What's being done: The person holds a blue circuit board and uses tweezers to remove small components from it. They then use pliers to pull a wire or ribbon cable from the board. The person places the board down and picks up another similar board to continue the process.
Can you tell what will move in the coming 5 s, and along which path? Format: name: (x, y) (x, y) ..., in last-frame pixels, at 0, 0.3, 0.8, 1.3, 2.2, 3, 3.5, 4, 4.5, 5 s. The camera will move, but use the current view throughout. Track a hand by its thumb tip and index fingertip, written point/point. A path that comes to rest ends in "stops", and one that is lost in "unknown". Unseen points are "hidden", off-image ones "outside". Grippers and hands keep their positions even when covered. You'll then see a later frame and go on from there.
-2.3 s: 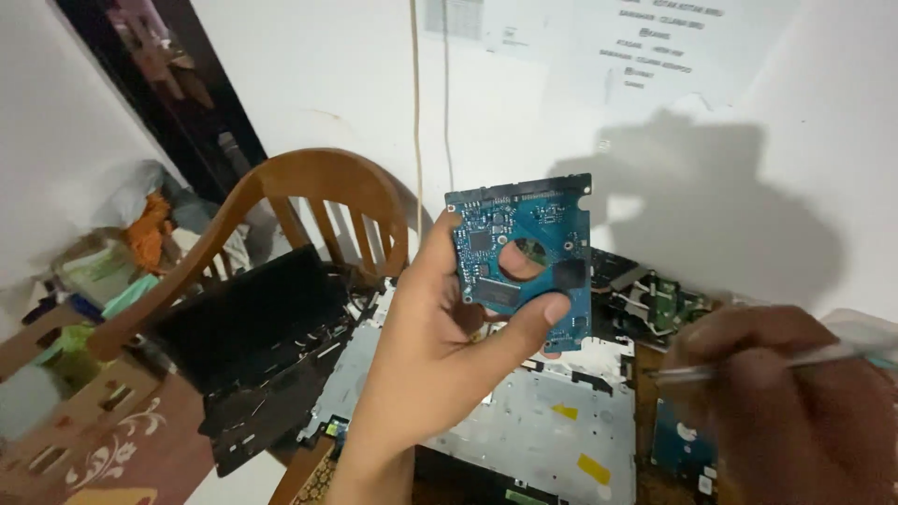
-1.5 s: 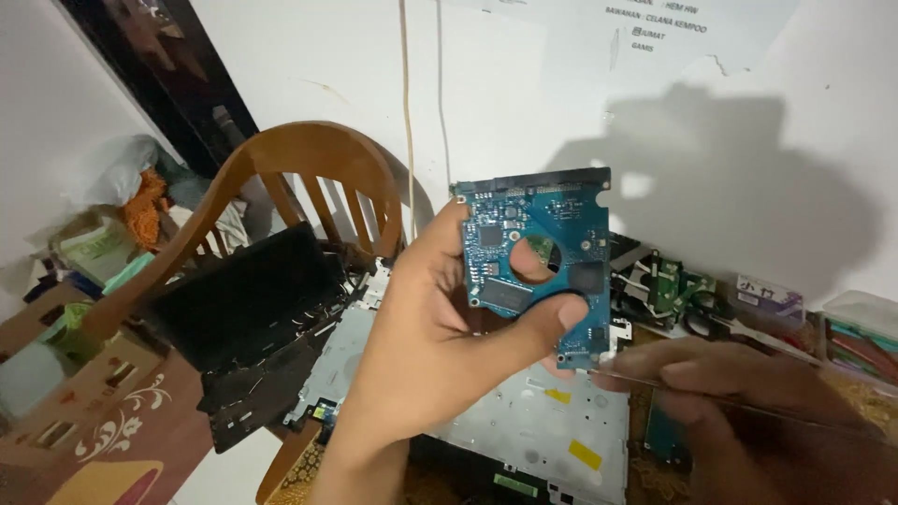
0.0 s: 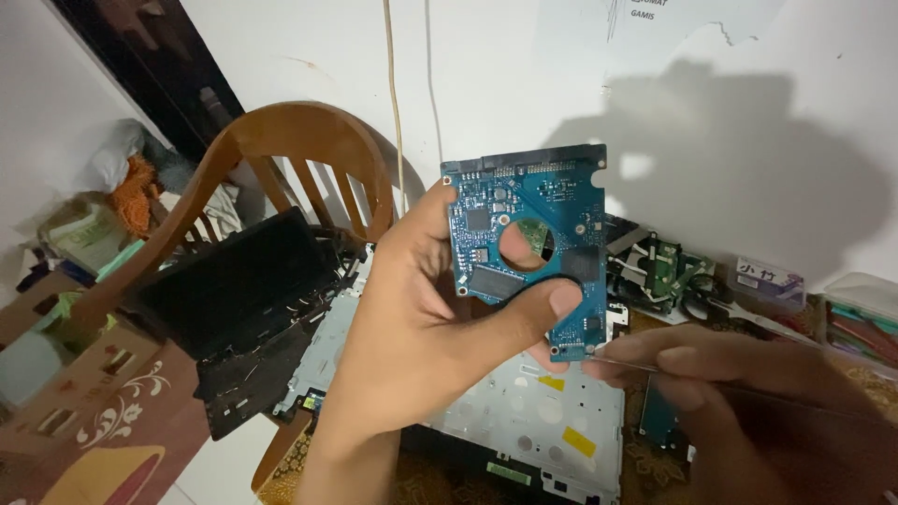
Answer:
blue circuit board: (532, 238) (535, 240) (539, 240) (539, 241) (542, 246) (544, 246) (544, 245) (544, 247) (523, 235) (527, 265)
metal tweezers: (730, 384) (731, 386) (734, 389) (735, 389) (735, 392) (736, 388) (737, 388) (737, 388) (776, 429) (771, 442)
left hand: (571, 290)/(521, 265) (571, 292)/(522, 266) (576, 292)/(526, 266) (573, 292)/(523, 270) (580, 294)/(530, 272) (580, 294)/(533, 273) (580, 295)/(533, 273) (580, 295)/(532, 274) (567, 286)/(513, 270) (578, 323)/(520, 307)
right hand: (685, 368)/(671, 353) (684, 362)/(672, 357) (685, 362)/(673, 355) (688, 366)/(671, 350) (685, 363)/(668, 358) (675, 357)/(668, 353) (672, 336)/(628, 357) (654, 336)/(606, 374) (812, 448)/(739, 401) (701, 402)/(743, 477)

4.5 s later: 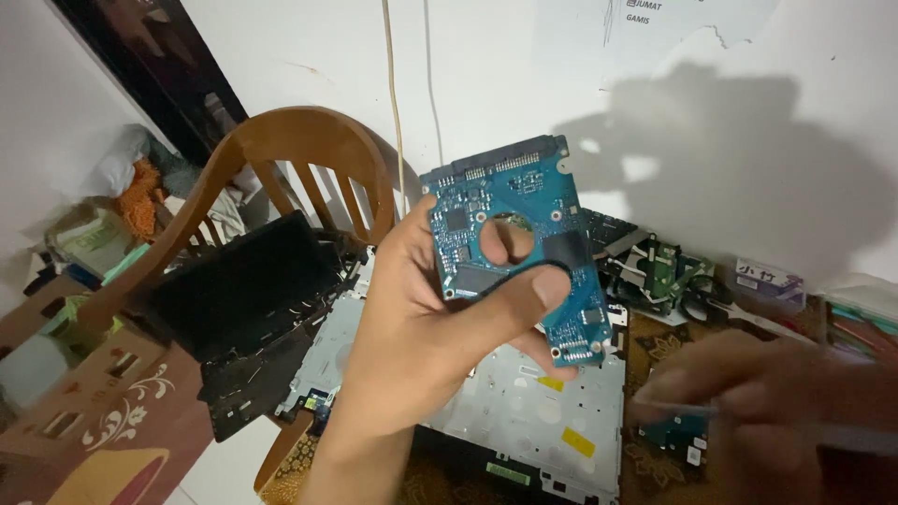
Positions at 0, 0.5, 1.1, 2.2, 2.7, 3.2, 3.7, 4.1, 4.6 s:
blue circuit board: (515, 234) (518, 263) (517, 298) (529, 239) stops
metal tweezers: (765, 424) (762, 438) (728, 460) (737, 371) (737, 372) (735, 375) (732, 373) (735, 369) (737, 367)
left hand: (557, 283)/(505, 268) (566, 318)/(511, 303) (578, 333)/(510, 357) (575, 272)/(510, 309) (573, 273)/(514, 300) (574, 268)/(515, 299) (571, 267)/(514, 295) (571, 268)/(496, 303) (572, 265)/(504, 312)
right hand: (799, 442)/(729, 397) (693, 399)/(735, 473) outside/(608, 473) (624, 330)/(692, 364) (629, 329)/(690, 361) (613, 335)/(686, 365) (621, 334)/(683, 359) (615, 327)/(668, 378) (613, 323)/(673, 364)

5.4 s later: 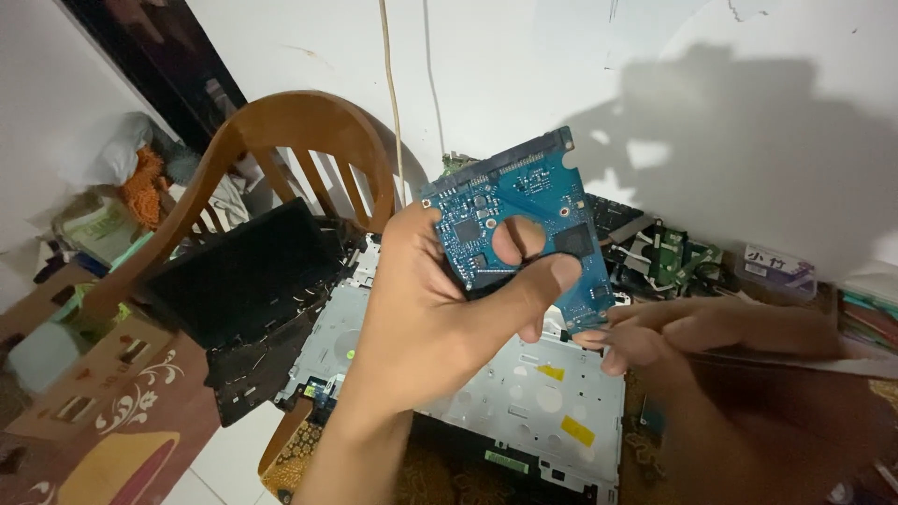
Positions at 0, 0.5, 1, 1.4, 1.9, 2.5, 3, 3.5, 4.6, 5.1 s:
blue circuit board: (522, 231) (523, 204) (582, 246) (552, 325) (596, 399) (572, 377) (561, 387) (564, 387) (596, 413) (579, 404)
metal tweezers: (747, 359) (798, 335) (897, 319) (821, 321) (755, 316) (705, 312) hidden hidden (830, 354) (788, 362)
left hand: (571, 252)/(500, 314) (570, 245)/(503, 211) (584, 265)/(557, 234) (571, 329)/(548, 309) (627, 406)/(678, 388) (595, 357)/(638, 341) (563, 386)/(623, 341) (584, 383)/(634, 362) (616, 399)/(652, 366) (605, 396)/(638, 373)
right hand: (617, 307)/(665, 362) (734, 298)/(769, 318) (678, 307)/(807, 340) (678, 302)/(663, 326) outside/(888, 461) (678, 283)/(652, 279) (696, 416)/(685, 391) (670, 459)/(663, 370) outside (795, 359)/(721, 349)

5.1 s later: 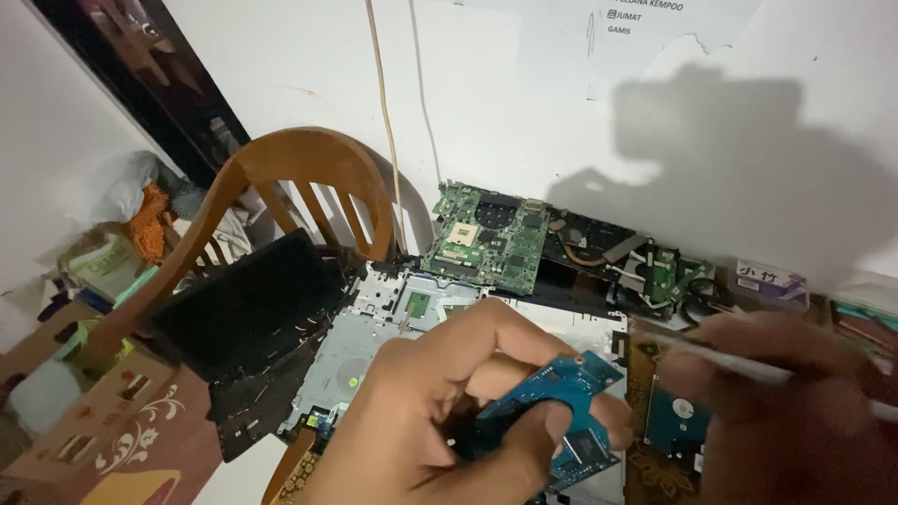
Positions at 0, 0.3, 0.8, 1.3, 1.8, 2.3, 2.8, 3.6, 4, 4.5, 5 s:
blue circuit board: (550, 414) (544, 403) (543, 406) (535, 397) (536, 395) stops
metal tweezers: (758, 370) (787, 403) (679, 371) hidden hidden hidden hidden hidden hidden hidden hidden
left hand: (573, 406)/(602, 383) (565, 393)/(598, 343) (550, 398)/(605, 341) (543, 394)/(604, 330) (553, 395)/(612, 329) (560, 390)/(614, 336) (560, 389)/(608, 336) (561, 389)/(613, 339) (562, 384)/(613, 343) (566, 387)/(617, 341) (564, 391)/(617, 336)
right hand: (762, 367)/(698, 361) (795, 391)/(819, 363) (651, 366)/(672, 368) (646, 404)/(642, 395) (648, 414)/(632, 385) (652, 408)/(631, 378) (680, 396)/(656, 396) (643, 406)/(625, 368) (648, 419)/(631, 364) (649, 422)/(630, 373) (634, 442)/(631, 370)

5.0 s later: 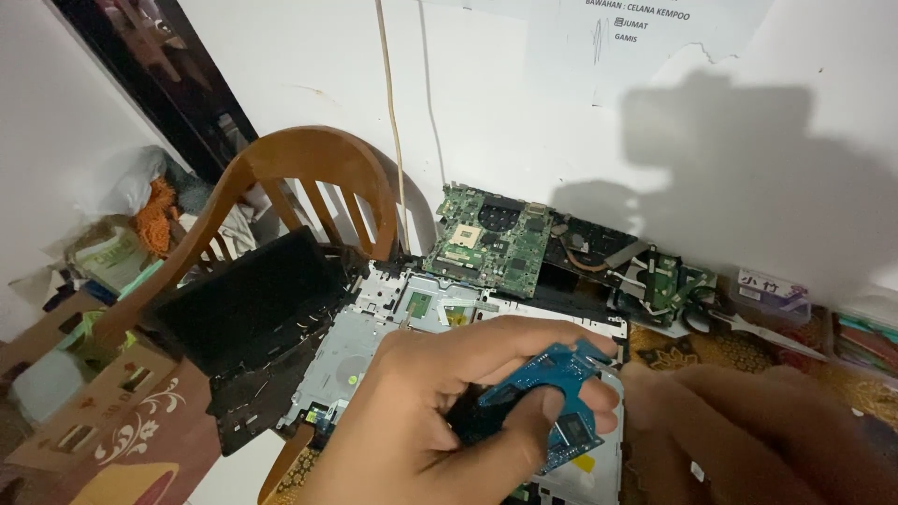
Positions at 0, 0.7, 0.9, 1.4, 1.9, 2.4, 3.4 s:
right hand: (633, 447)/(632, 375) (639, 422)/(628, 376) (631, 440)/(632, 371) (632, 448)/(627, 374) (618, 446)/(622, 380) (620, 439)/(629, 372) (781, 491)/(774, 466)

